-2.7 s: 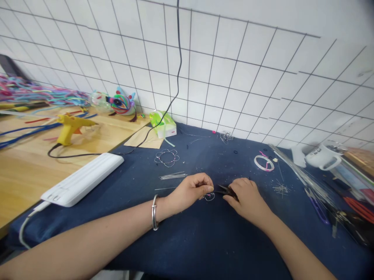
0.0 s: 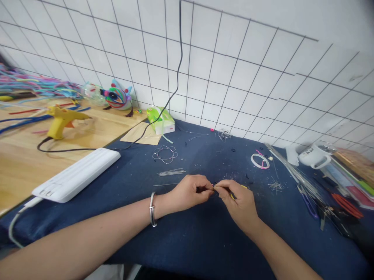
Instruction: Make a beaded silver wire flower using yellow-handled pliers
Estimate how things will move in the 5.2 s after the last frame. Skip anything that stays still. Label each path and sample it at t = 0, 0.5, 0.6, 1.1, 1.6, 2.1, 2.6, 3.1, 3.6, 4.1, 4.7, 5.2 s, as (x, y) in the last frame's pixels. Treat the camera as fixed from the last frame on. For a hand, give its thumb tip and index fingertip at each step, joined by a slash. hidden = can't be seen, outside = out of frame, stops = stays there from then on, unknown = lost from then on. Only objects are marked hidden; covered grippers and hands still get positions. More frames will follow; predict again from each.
unfinished beaded silver wire flower: (213, 190) (214, 189) (215, 189) (213, 188) (214, 189) (215, 191) (215, 191) (214, 192) (213, 192) (213, 192) (207, 188) (208, 183)
left hand: (212, 191)/(212, 195) (212, 193)/(213, 197) (211, 193)/(213, 196) (212, 192)/(213, 196) (213, 194)/(214, 198) (214, 195)/(216, 197) (213, 193)/(214, 195) (212, 193)/(214, 194) (209, 191)/(211, 194) (209, 193)/(211, 197) (210, 180)/(210, 184) (209, 178)/(210, 183)
right hand: (220, 189)/(216, 189) (221, 187)/(218, 188) (220, 186)/(217, 188) (221, 185)/(218, 188) (220, 186)/(217, 188) (221, 187)/(217, 189) (221, 188)/(217, 188) (222, 189)/(218, 187) (221, 189)/(216, 187) (220, 188)/(216, 187) (233, 199)/(232, 184) (232, 195)/(232, 187)

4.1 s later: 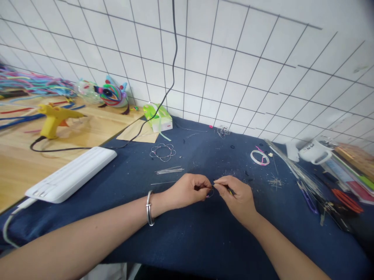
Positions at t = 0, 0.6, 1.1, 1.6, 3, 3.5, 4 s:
unfinished beaded silver wire flower: (211, 190) (205, 186) (206, 181) (208, 181) (209, 184) (208, 183) (207, 181)
left hand: (207, 191)/(210, 195) (208, 178)/(208, 182) (207, 176)/(208, 180) (207, 179)/(208, 183) (206, 183)/(209, 185) (208, 182)/(209, 185) (209, 182)/(209, 182)
right hand: (219, 186)/(215, 185) (232, 196)/(231, 181) (231, 193)/(231, 184) (228, 194)/(227, 188) stops

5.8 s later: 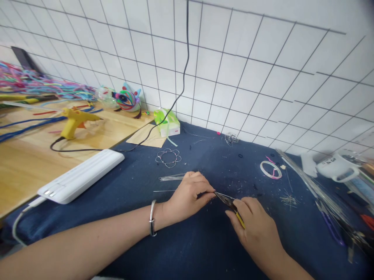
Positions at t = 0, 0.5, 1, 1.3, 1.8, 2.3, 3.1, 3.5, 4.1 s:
unfinished beaded silver wire flower: (214, 194) (215, 194) (215, 194) (213, 195) (213, 198) (214, 197) (215, 191) (215, 195) (212, 203)
left hand: (215, 194)/(215, 194) (215, 194)/(214, 195) (216, 196)/(216, 195) (214, 195)/(215, 197) (216, 197)/(215, 200) (216, 198)/(216, 199) (216, 197)/(216, 200) (215, 199)/(214, 202) (215, 206)/(212, 210)
right hand: (231, 211)/(233, 205) (233, 212)/(234, 207) (231, 212)/(233, 207) (231, 213)/(232, 207) (234, 214)/(233, 215) (234, 213)/(234, 214) (232, 213)/(234, 205) (234, 214)/(234, 205) (235, 218)/(234, 208)

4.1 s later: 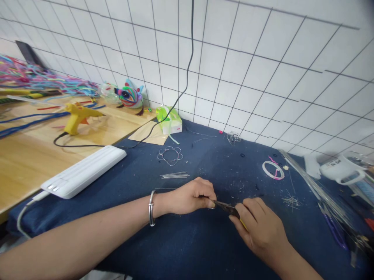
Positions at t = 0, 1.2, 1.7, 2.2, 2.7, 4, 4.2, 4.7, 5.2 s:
unfinished beaded silver wire flower: (214, 202) (216, 193) (214, 203) (214, 195) (215, 192) (213, 199) (215, 194) (215, 196) (214, 199)
left hand: (217, 206)/(214, 209) (217, 196)/(215, 199) (215, 204)/(214, 205) (216, 196)/(215, 198) (217, 194)/(217, 196) (213, 200)/(213, 202) (214, 200)/(214, 197) (214, 195)/(214, 198) (214, 195)/(214, 200)
right hand: (236, 218)/(236, 208) (234, 213)/(234, 207) (237, 217)/(235, 214) (233, 211)/(233, 209) (231, 211)/(232, 208) (234, 215)/(233, 211) stops

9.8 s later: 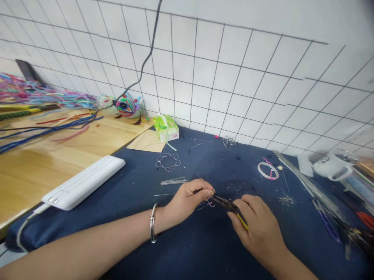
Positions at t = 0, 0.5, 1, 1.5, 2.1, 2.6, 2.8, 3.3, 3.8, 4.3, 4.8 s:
yellow-handled pliers: (233, 207) (232, 207) (233, 208) (234, 207) (234, 209) (233, 211) (232, 213) (231, 214) (230, 214) stops
unfinished beaded silver wire flower: (209, 202) (210, 203) (212, 202) (211, 202) (209, 202) (210, 207) (210, 209) (210, 210) (207, 210) stops
left hand: (213, 192)/(213, 197) (213, 192)/(213, 197) (213, 194)/(215, 198) (212, 193)/(215, 198) (213, 192)/(215, 203) (216, 198)/(215, 210) (216, 201)/(216, 209) (216, 201)/(214, 209) (215, 202)/(214, 207) (215, 199)/(215, 205) (214, 197)/(214, 205)
right hand: (235, 215)/(234, 205) (235, 214)/(233, 206) (235, 215)/(234, 209) (235, 215)/(235, 206) (236, 217)/(235, 207) (235, 217)/(233, 210) (235, 219)/(232, 213) (233, 219)/(231, 213) (233, 220)/(230, 214) (233, 219)/(230, 213) (230, 221)/(227, 215)

